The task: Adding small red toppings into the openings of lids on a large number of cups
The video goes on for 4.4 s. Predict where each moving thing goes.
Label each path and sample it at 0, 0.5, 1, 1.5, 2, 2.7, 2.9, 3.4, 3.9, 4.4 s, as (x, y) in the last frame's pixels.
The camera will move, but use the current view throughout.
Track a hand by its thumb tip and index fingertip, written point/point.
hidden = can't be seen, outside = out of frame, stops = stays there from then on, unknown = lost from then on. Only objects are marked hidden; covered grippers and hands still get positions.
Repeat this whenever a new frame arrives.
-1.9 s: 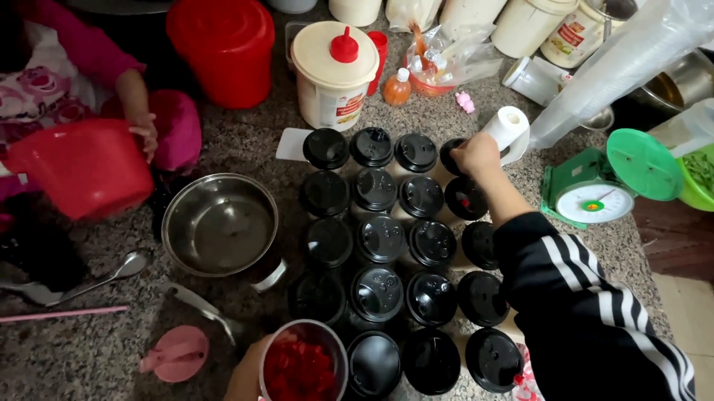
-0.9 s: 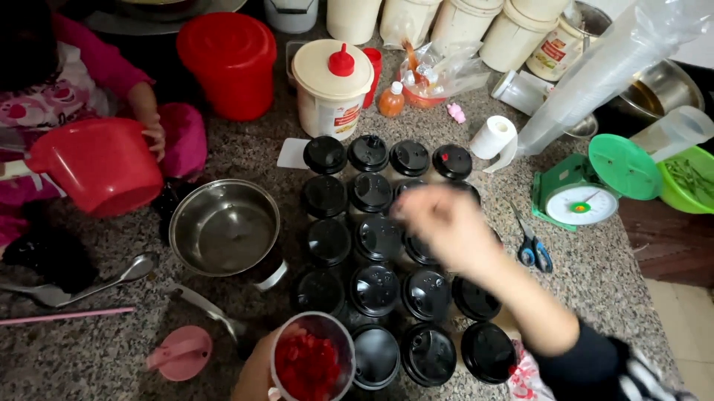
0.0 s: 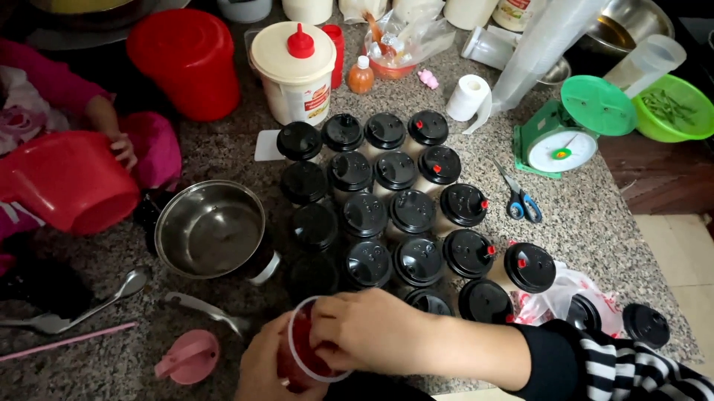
clear plastic cup of red stoppers: (310, 345) (292, 329) (271, 327) (266, 324) (264, 325) (305, 341) (297, 338) (275, 340) (277, 335) (280, 332)
small red lid stopper: hidden (352, 207) (377, 132) hidden hidden (375, 130) stops
left hand: (324, 378)/(298, 313) (311, 365)/(277, 303) (293, 357)/(257, 304) (289, 352)/(256, 302) (289, 352)/(253, 303) (320, 369)/(298, 306) (316, 368)/(290, 307) (296, 375)/(266, 316) (295, 369)/(263, 311) (295, 369)/(264, 309)
right hand: (316, 356)/(318, 343) (361, 214)/(354, 208) (383, 128)/(381, 120) (377, 128)/(377, 123) (375, 125)/(383, 114) (315, 353)/(321, 352) (300, 348)/(296, 345) (394, 165)/(396, 173) (386, 172)/(398, 179) (384, 176)/(401, 174)

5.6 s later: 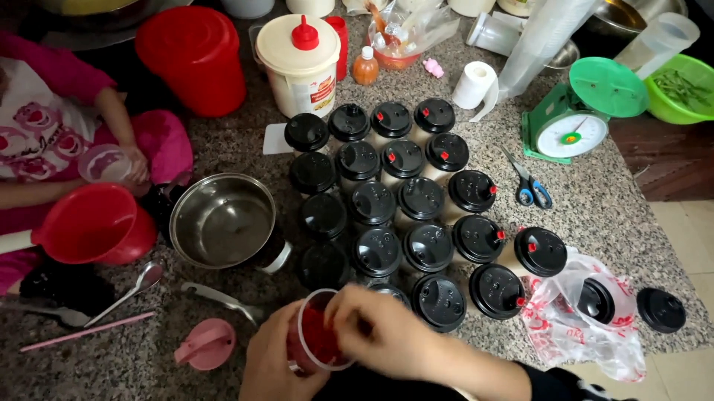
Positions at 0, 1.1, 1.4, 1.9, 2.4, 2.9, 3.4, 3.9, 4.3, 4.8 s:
clear plastic cup of red stoppers: (319, 332) (323, 330) (319, 327) (320, 328) (323, 339) (329, 343) (327, 329) (308, 320) (306, 320) (327, 327)
left hand: (334, 363)/(306, 302) (336, 362)/(301, 303) (333, 359)/(298, 300) (338, 357)/(308, 296) (343, 356)/(328, 315) (348, 364)/(321, 313) (343, 354)/(314, 303) (323, 361)/(288, 297) (324, 358)/(289, 295) (344, 358)/(315, 297)
right hand: (340, 325)/(344, 327) (414, 183)/(414, 184) (414, 180)/(414, 188) (348, 320)/(341, 315) (339, 353)/(335, 347) (347, 353)/(350, 344) (345, 343)/(340, 342) (428, 255)/(425, 257) (420, 260)/(426, 262) (407, 298)/(403, 295)

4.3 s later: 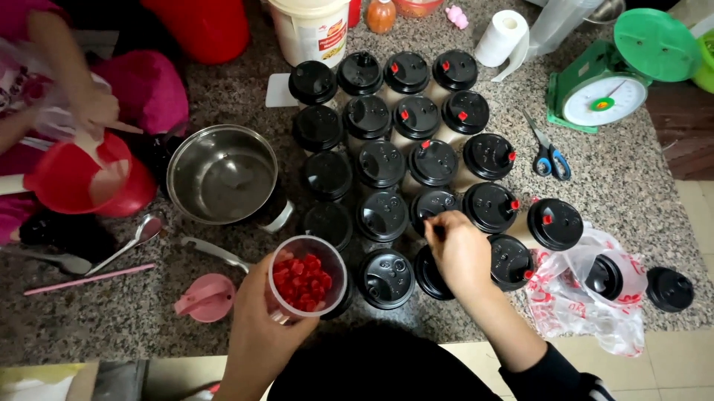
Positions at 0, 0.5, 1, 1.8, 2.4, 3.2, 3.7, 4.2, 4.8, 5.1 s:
clear plastic cup of red stoppers: (306, 278) (327, 286) (358, 318) (314, 293) (310, 294) (308, 290) (307, 289) (310, 289) (304, 298) (307, 298)
small red lid stopper: hidden hidden hidden (454, 253) (429, 261) stops
left hand: (323, 316)/(289, 252) (343, 318)/(315, 256) (359, 335)/(353, 279) (336, 332)/(304, 262) (336, 328)/(301, 262) (329, 325)/(293, 258) (329, 321)/(296, 256) (331, 320)/(298, 258) (326, 329)/(292, 267) (329, 328)/(295, 265)
right hand: (427, 224)/(433, 227) (413, 263)/(408, 259) (359, 329)/(358, 325) (452, 261)/(453, 253) (435, 259)/(429, 259) (431, 266)/(426, 251) (431, 226)/(437, 228) (429, 224)/(439, 235) (440, 225)/(434, 222) (435, 229)/(433, 227)

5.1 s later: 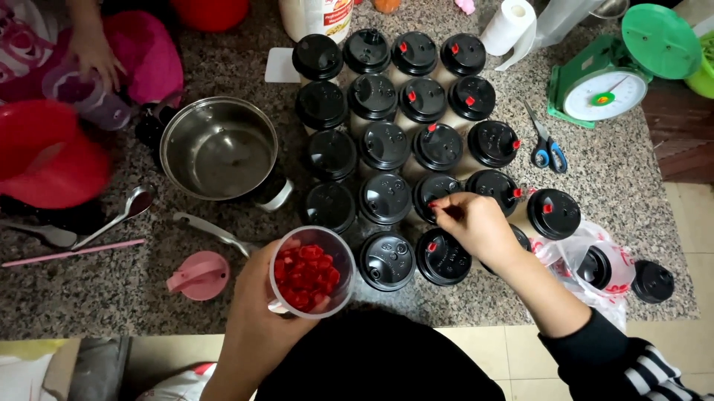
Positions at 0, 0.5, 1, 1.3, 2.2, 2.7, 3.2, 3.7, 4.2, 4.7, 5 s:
clear plastic cup of red stoppers: (311, 274) (314, 268) (314, 267) (311, 270) (321, 270) (318, 266) (324, 263) (329, 268) (325, 271) stops
small red lid stopper: (432, 205) hidden hidden hidden (433, 204) (439, 203) (446, 203) (435, 225) (423, 236) (412, 246) (398, 271)
left hand: (333, 305)/(299, 241) (333, 299)/(301, 238) (333, 299)/(300, 238) (329, 299)/(299, 240) (339, 301)/(308, 238) (337, 296)/(309, 235) (343, 293)/(313, 230) (345, 300)/(318, 234) (343, 303)/(314, 237) stops
right hand: (436, 212)/(435, 210) (432, 212)/(438, 216) (432, 209)/(442, 219) (435, 209)/(433, 206) (436, 206)/(438, 211) (431, 207)/(433, 213) (450, 203)/(440, 207) (442, 226)/(433, 232) (432, 238)/(426, 245) (420, 250)/(417, 252) (404, 276)/(403, 280)

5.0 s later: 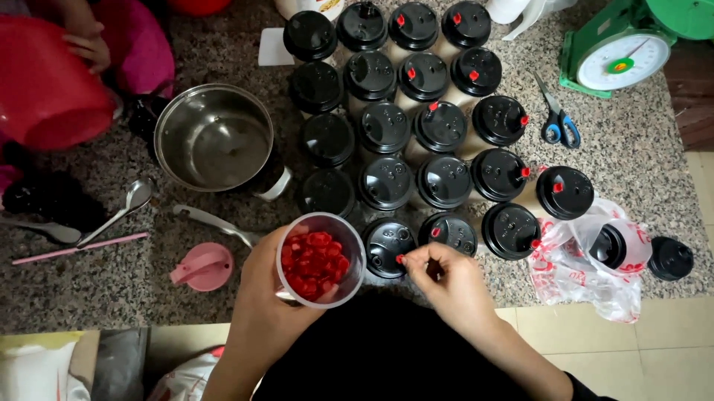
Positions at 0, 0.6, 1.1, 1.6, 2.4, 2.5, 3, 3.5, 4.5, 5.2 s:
clear plastic cup of red stoppers: (320, 262) (318, 263) (316, 261) (327, 267) (337, 269) (329, 263) (320, 265) (319, 260) (341, 294) (320, 268)
small red lid stopper: (400, 258) (388, 260) (379, 262) stops
small red lid stopper: hidden hidden hidden hidden (393, 247) (436, 203) (440, 184) (438, 185) stops
left hand: (340, 293)/(306, 229) (338, 294)/(303, 230) (335, 292)/(303, 230) (344, 296)/(316, 233) (348, 295)/(322, 239) (344, 294)/(317, 234) (338, 294)/(307, 231) (337, 287)/(306, 228) (347, 305)/(338, 254) (335, 299)/(305, 239)
right hand: (406, 263)/(406, 268) (378, 268)/(386, 272) (384, 277)/(385, 268) (397, 254)/(391, 245) (402, 245)/(396, 243) (442, 206)/(435, 200) (443, 187)/(441, 180) (440, 195)/(434, 190) (350, 304)/(349, 305) (377, 236)/(372, 237)

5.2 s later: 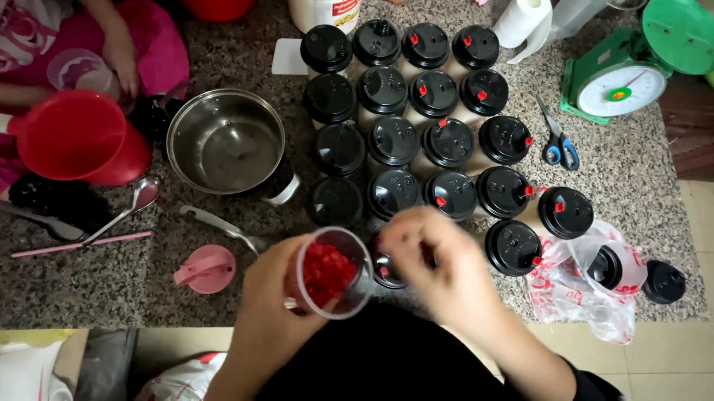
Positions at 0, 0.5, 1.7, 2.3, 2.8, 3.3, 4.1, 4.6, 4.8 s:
clear plastic cup of red stoppers: (330, 274) (301, 261) (237, 243) (220, 240) (232, 240) (237, 242) (245, 215) (218, 207) (208, 204)
small red lid stopper: (379, 239) (393, 201) (382, 203) stops
small red lid stopper: hidden hidden (413, 147) (393, 142) (375, 137) stops
left hand: (344, 305)/(317, 244) (317, 298)/(285, 228) (243, 284)/(226, 209) (227, 283)/(217, 207) (235, 280)/(229, 208) (246, 262)/(240, 207) (249, 252)/(237, 186) (229, 243)/(211, 180) (222, 237)/(204, 179)
right hand: (391, 245)/(385, 245) (398, 197)/(396, 193) (417, 143)/(417, 144) (389, 142)/(395, 150) (322, 172)/(336, 163) (233, 254)/(240, 254) (254, 176)/(240, 170) (379, 78)/(382, 72) (382, 82)/(380, 75)

